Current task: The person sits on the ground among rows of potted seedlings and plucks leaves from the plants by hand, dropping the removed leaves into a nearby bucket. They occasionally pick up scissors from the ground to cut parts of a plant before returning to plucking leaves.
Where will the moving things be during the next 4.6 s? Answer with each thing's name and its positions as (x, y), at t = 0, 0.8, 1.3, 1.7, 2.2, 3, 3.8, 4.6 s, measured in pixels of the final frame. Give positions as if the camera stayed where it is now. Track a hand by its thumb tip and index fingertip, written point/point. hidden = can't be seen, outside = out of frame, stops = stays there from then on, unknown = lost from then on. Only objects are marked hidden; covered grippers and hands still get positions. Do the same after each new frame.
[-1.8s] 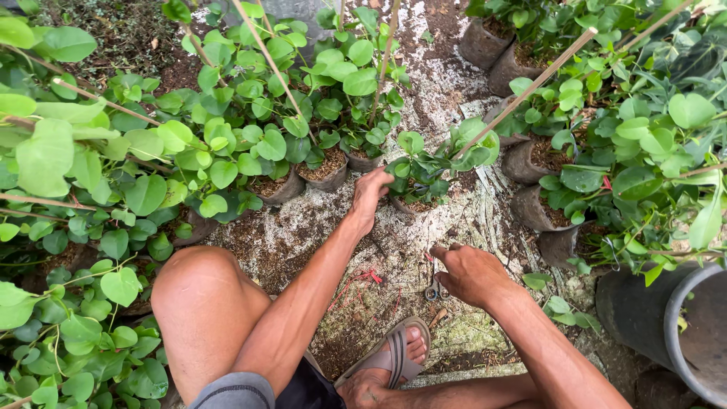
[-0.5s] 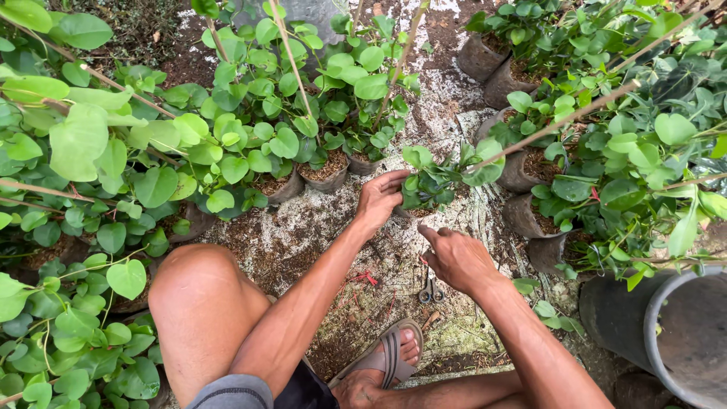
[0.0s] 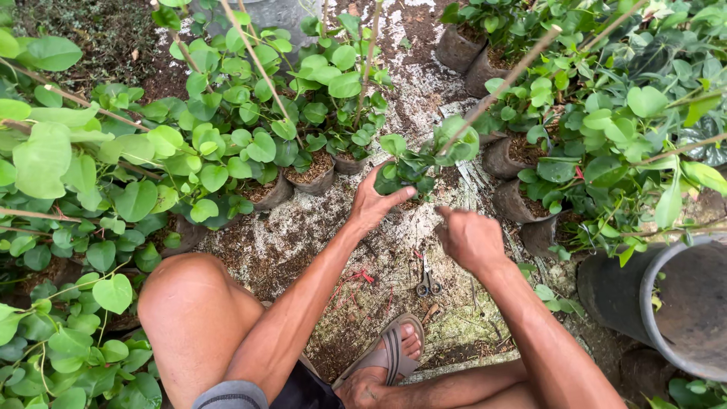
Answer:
left hand: (415, 197)/(394, 163) (397, 194)/(389, 169) (403, 186)/(391, 160) (419, 186)/(395, 144) (429, 175)/(411, 136) (395, 206)/(392, 201) (413, 198)/(417, 198) (399, 189)/(401, 189)
right hand: (441, 228)/(437, 209) (452, 255)/(446, 254) (406, 194)/(406, 192) (410, 187)/(410, 188) (409, 204)/(407, 205) (415, 206)/(413, 204) (414, 209)/(412, 212) (432, 214)/(434, 202)

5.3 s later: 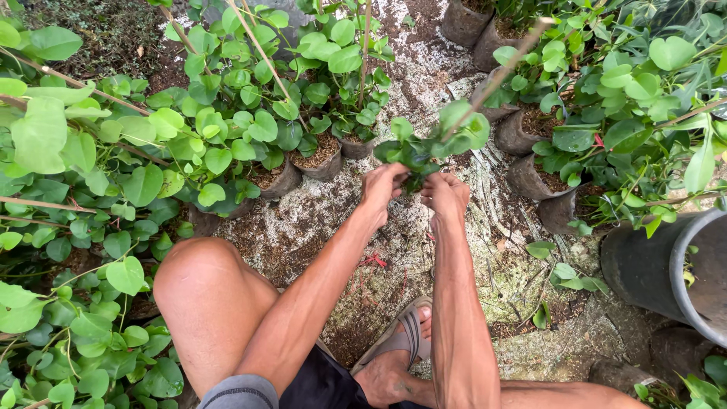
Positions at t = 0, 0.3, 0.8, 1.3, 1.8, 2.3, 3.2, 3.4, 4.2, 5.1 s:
left hand: (403, 168)/(406, 170) (392, 165)/(392, 164) (403, 171)/(381, 134) (407, 172)/(399, 150) (399, 169)/(394, 150) (407, 188)/(409, 170) (402, 168)/(392, 145) (403, 162)/(399, 146) (402, 155)/(400, 146) (395, 163)/(380, 141)
right hand: (430, 173)/(429, 177) (460, 174)/(458, 174) (496, 240)/(504, 225) (424, 175)/(432, 170) (427, 174)/(433, 174) (428, 172)/(434, 172) (409, 177)/(412, 175) (410, 182)/(417, 176) (405, 210)/(403, 205) (443, 159)/(443, 148)

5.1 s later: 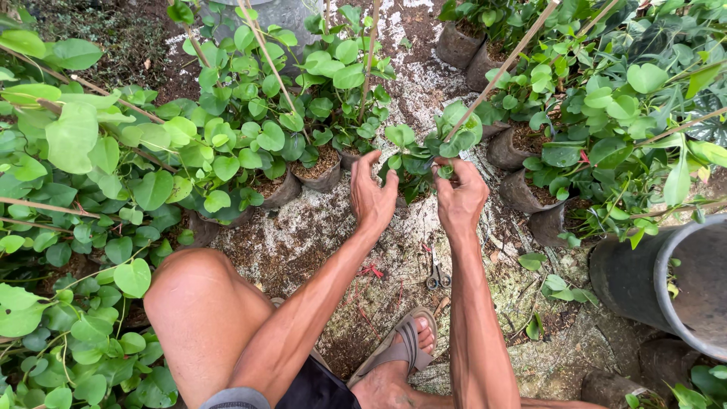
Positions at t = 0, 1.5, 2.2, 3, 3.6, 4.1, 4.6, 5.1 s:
left hand: (393, 175)/(379, 154) (410, 166)/(414, 148) (405, 163)/(413, 137) (387, 162)/(379, 133) (406, 170)/(407, 152) (396, 166)/(396, 160) (399, 153)/(400, 150) (408, 184)/(411, 153)
right hand: (440, 171)/(439, 161) (469, 136)/(461, 139) (467, 167)/(476, 145) (401, 190)/(408, 178) (441, 172)/(435, 177) (451, 170)/(443, 177) (448, 180)/(444, 188) (455, 168)/(449, 173)

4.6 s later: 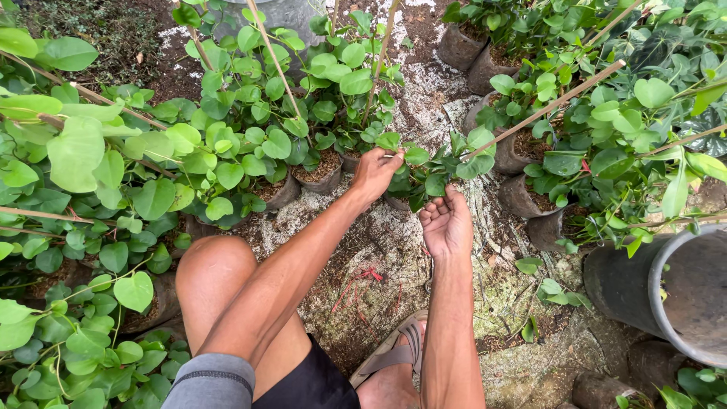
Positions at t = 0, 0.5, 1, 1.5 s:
left hand: (401, 157)/(401, 154) (411, 190)/(414, 158) (416, 198)/(412, 166) (405, 172)/(390, 152)
right hand: (451, 187)/(447, 195) (459, 175)/(452, 180) (458, 170)/(452, 175) (450, 185)/(441, 186)

